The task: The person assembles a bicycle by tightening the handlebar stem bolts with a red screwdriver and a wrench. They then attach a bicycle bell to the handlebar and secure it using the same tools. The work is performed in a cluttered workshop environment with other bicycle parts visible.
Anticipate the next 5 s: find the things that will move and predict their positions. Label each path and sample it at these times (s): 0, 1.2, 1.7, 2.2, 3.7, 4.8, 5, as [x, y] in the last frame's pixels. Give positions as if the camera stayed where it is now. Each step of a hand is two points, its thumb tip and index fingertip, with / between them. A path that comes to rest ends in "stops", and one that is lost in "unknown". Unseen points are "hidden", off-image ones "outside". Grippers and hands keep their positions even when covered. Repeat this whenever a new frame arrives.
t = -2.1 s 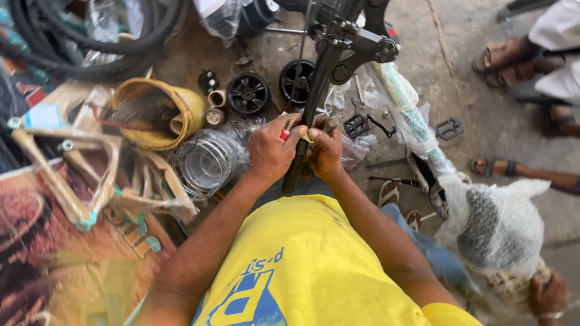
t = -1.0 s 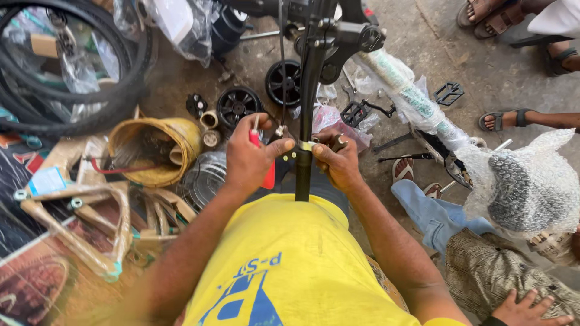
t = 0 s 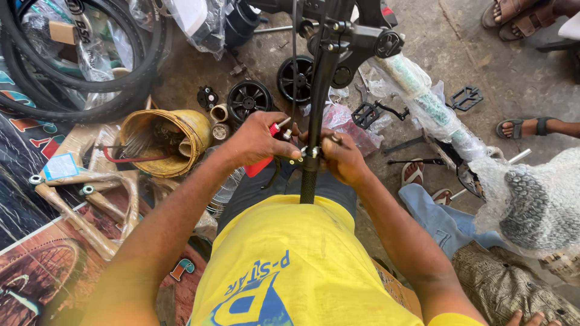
red-framed bicycle mirror: [259, 163] hidden hidden [252, 163] [282, 225] [272, 177] [283, 177]
steel wrench: [334, 139] [327, 134] [328, 138] [350, 167] [338, 202] [347, 178] [346, 179]
left hand: [298, 156]/[295, 136] [313, 158]/[298, 88] [316, 159]/[300, 86] [256, 123]/[256, 108] [298, 210]/[301, 198] [280, 184]/[279, 153] [290, 181]/[291, 151]
right hand: [323, 143]/[305, 140] [324, 161]/[304, 148] [319, 163]/[299, 140] [360, 135]/[343, 135] [323, 195]/[316, 190] [347, 161]/[346, 142] [345, 154]/[341, 139]

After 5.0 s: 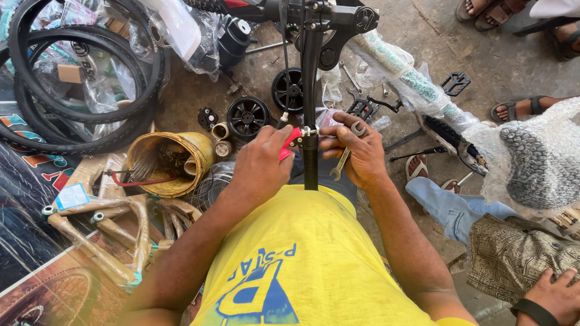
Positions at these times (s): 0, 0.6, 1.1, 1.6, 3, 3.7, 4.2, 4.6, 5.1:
red-framed bicycle mirror: [285, 152] [293, 152] [303, 132] [287, 140] [301, 137] [276, 150] [276, 149] [274, 133] [269, 131]
steel wrench: [346, 152] [344, 144] [350, 143] [346, 144] [340, 151] [339, 116] [337, 113] [334, 115] [341, 132]
left hand: [292, 156]/[289, 126] [297, 157]/[293, 126] [294, 153]/[299, 124] [295, 153]/[302, 126] [301, 152]/[293, 141] [297, 148]/[293, 128] [292, 135]/[289, 117] [253, 125]/[275, 109] [283, 119]/[288, 112]
right hand: [342, 127]/[336, 116] [337, 125]/[332, 115] [346, 127]/[340, 113] [346, 123]/[340, 112] [329, 127]/[323, 119] [319, 108]/[322, 120] [315, 112]/[322, 123] [318, 110]/[323, 121] [323, 105]/[327, 131]

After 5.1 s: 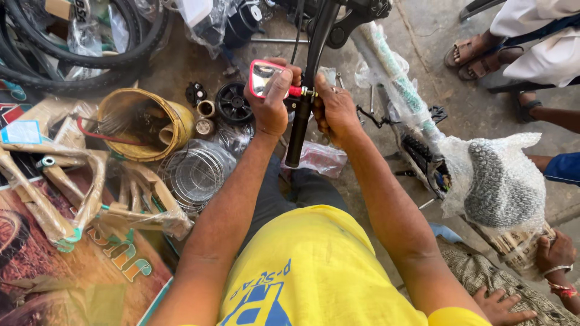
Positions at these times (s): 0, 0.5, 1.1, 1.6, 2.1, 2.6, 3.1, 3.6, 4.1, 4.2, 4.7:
steel wrench: [333, 108] [336, 127] [326, 85] [319, 105] [322, 113] [327, 81] [311, 102] [326, 102] [315, 101] [316, 103] [333, 114]
left hand: [285, 70]/[290, 67] [289, 76]/[286, 64] [294, 76]/[287, 64] [295, 83]/[294, 73] [295, 80]/[293, 69] [295, 81]/[292, 68] [295, 86]/[303, 87] [295, 82]/[291, 69] [294, 82]/[289, 68] [294, 81]/[289, 68] [297, 80]/[295, 71]
right hand: [323, 77]/[321, 105] [338, 125]/[333, 115] [331, 94]/[325, 83] [317, 117]/[321, 98] [322, 132]/[323, 110] [347, 29]/[344, 26] [319, 96]/[318, 88] [341, 109]/[343, 105] [324, 77]/[316, 81] [322, 94]/[313, 101] [331, 126]/[340, 135]

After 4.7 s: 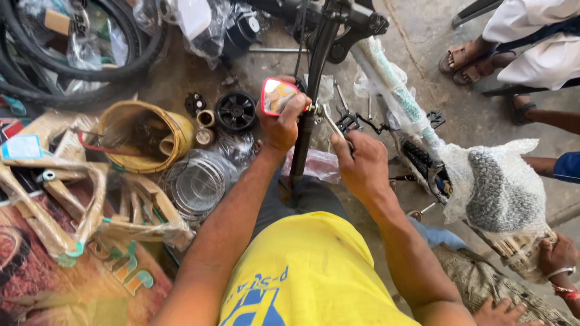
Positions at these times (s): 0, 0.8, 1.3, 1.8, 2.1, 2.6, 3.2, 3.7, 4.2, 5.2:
steel wrench: [334, 127] [335, 113] [321, 109] [316, 115] [319, 120] [319, 108] [313, 127] [321, 106] [308, 132] [321, 116]
left hand: [298, 95]/[296, 87] [296, 95]/[294, 86] [297, 97]/[291, 81] [294, 100]/[294, 82] [296, 98]/[297, 82] [304, 95]/[304, 76] [300, 98]/[305, 81] [294, 88]/[304, 82] [296, 92]/[304, 89] [271, 90]/[300, 89]
right hand: [332, 138]/[342, 147] [351, 110]/[349, 101] [330, 106]/[329, 98] [320, 116]/[321, 107] [322, 121]/[324, 112] [328, 110]/[327, 104] [314, 146]/[318, 129] [332, 107]/[330, 102] [310, 145]/[318, 129] [330, 119]/[327, 111]

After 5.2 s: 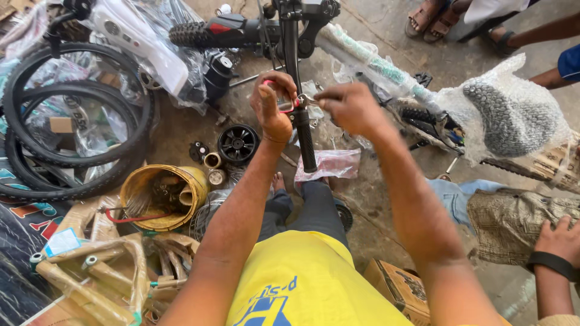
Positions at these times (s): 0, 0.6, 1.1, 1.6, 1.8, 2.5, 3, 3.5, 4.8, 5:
steel wrench: [314, 101] [313, 107] [303, 115] [306, 93] [302, 116] [300, 114] [308, 93] [306, 95] [309, 107] [305, 94]
left hand: [259, 86]/[285, 79] [267, 87]/[286, 82] [278, 86]/[286, 81] stops
right hand: [322, 99]/[317, 94] [318, 116]/[315, 105] [308, 122]/[308, 110] [317, 96]/[313, 90] [305, 122]/[306, 108] [305, 126]/[305, 110] [323, 102]/[316, 95] [317, 99]/[313, 93] [317, 115]/[314, 106] [316, 93]/[312, 91]

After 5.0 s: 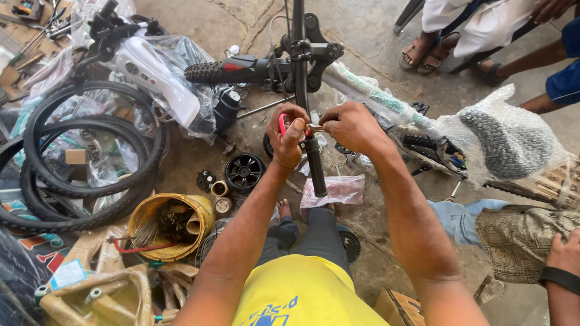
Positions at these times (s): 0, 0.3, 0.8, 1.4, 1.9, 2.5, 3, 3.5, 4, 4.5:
steel wrench: [318, 128] [314, 144] [318, 127] [322, 132] [319, 152] [318, 149] [317, 127] [325, 142] [316, 146] [316, 131]
right hand: [329, 127]/[325, 125] [322, 153]/[321, 141] [329, 126]/[325, 124] [332, 137]/[329, 134] [321, 160]/[323, 147] [320, 155]/[320, 142] [328, 128]/[324, 126] [331, 149]/[327, 141] [320, 157]/[320, 142] [325, 138]/[319, 133]

